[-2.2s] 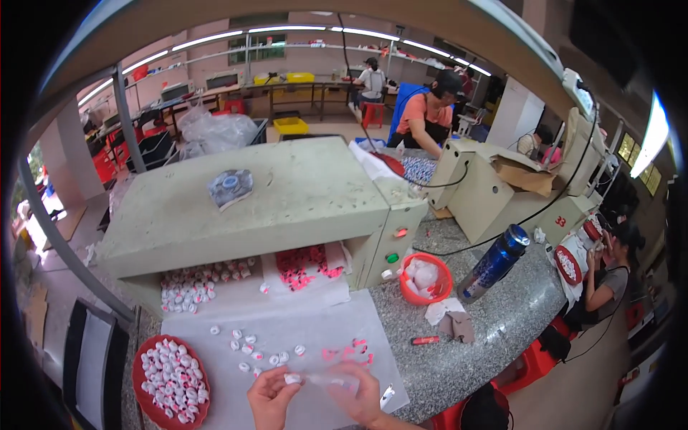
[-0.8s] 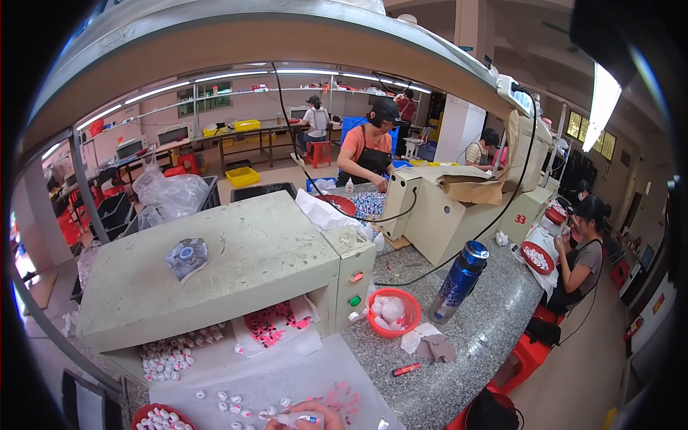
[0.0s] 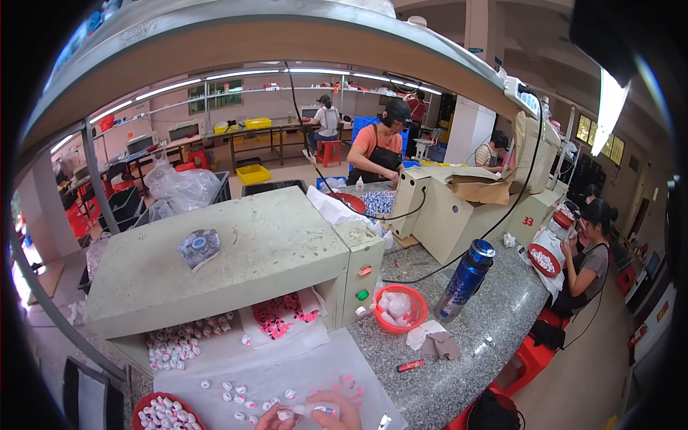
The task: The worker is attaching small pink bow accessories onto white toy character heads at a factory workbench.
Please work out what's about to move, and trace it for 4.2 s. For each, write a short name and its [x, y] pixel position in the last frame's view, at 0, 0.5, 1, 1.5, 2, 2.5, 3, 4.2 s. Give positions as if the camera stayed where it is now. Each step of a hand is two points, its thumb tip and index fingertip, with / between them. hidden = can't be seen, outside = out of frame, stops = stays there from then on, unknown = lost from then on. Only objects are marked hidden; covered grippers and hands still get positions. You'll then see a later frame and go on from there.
white toy character head: [285, 414] [275, 405] [270, 413] [272, 413] [271, 413] [272, 413] hidden [292, 410]
small glue bottle: [321, 411] [325, 427] outside outside outside [327, 429] [325, 427] hidden
left hand: [289, 419]/[282, 407] [280, 415]/[263, 399] [280, 420]/[263, 407] stops
right hand: [314, 411]/[312, 398] [311, 428]/[311, 411] outside/[311, 421] outside/[308, 420] outside/[308, 422] outside/[312, 419] [315, 427]/[311, 417] [345, 415]/[344, 406]

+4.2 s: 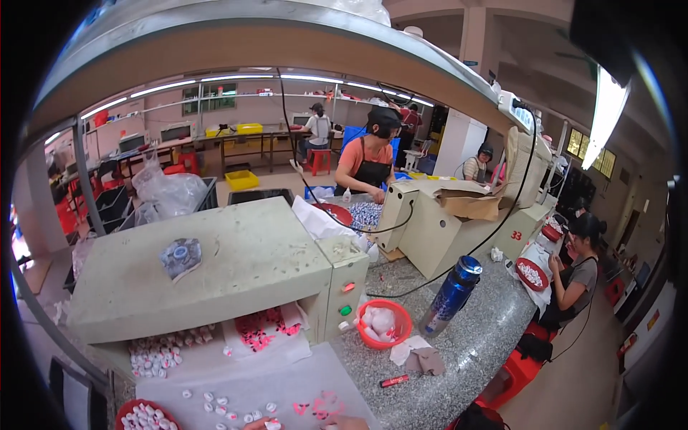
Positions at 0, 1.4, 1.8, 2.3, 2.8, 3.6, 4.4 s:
small glue bottle: hidden hidden hidden hidden hidden [322, 412] [310, 423]
left hand: [275, 429]/[271, 418] [277, 419]/[276, 411] [280, 418]/[278, 411] [275, 414]/[272, 406] [274, 416]/[271, 407] [280, 423]/[269, 407] outside/[270, 418]
right hand: [328, 429]/[327, 420] [313, 427]/[309, 421] [309, 427]/[307, 422] [312, 424]/[308, 418] [315, 424]/[308, 418] [294, 420]/[295, 416] [284, 429]/[283, 421]

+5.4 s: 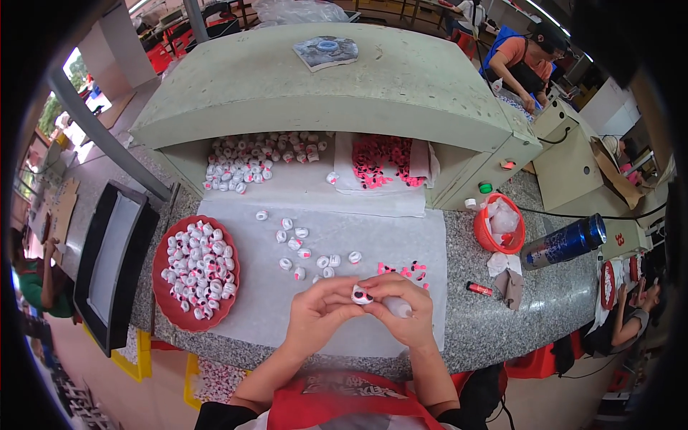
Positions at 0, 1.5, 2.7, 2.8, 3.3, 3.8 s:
white toy character head: [361, 296] [345, 298] [335, 290] stops
small glue bottle: [398, 307] [385, 299] [404, 322] [405, 326] [394, 329] [392, 335]
pink and black bow piece: [361, 295] hidden [343, 286] stops
left hand: [353, 300]/[350, 273] [339, 307]/[338, 289] [332, 297]/[328, 275] [337, 301]/[329, 277] [339, 302]/[333, 280] [339, 303]/[334, 282]
right hand: [364, 304]/[370, 287] [350, 304]/[355, 297] [394, 321]/[399, 300] [394, 324]/[399, 305] [382, 326]/[385, 310] [378, 330]/[381, 314]

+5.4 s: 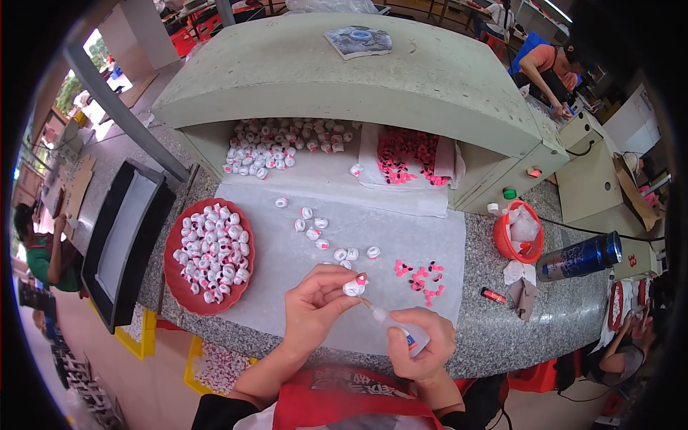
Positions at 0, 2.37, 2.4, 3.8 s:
white toy character head: hidden [356, 282] [355, 282] [366, 297]
small glue bottle: [406, 333] [427, 284] [421, 279] [408, 309]
pink and black bow piece: hidden [402, 275] [402, 275] [374, 297]
right hand: [392, 326]/[399, 313] [420, 283]/[422, 277] [415, 279]/[418, 274] [372, 304]/[380, 294]

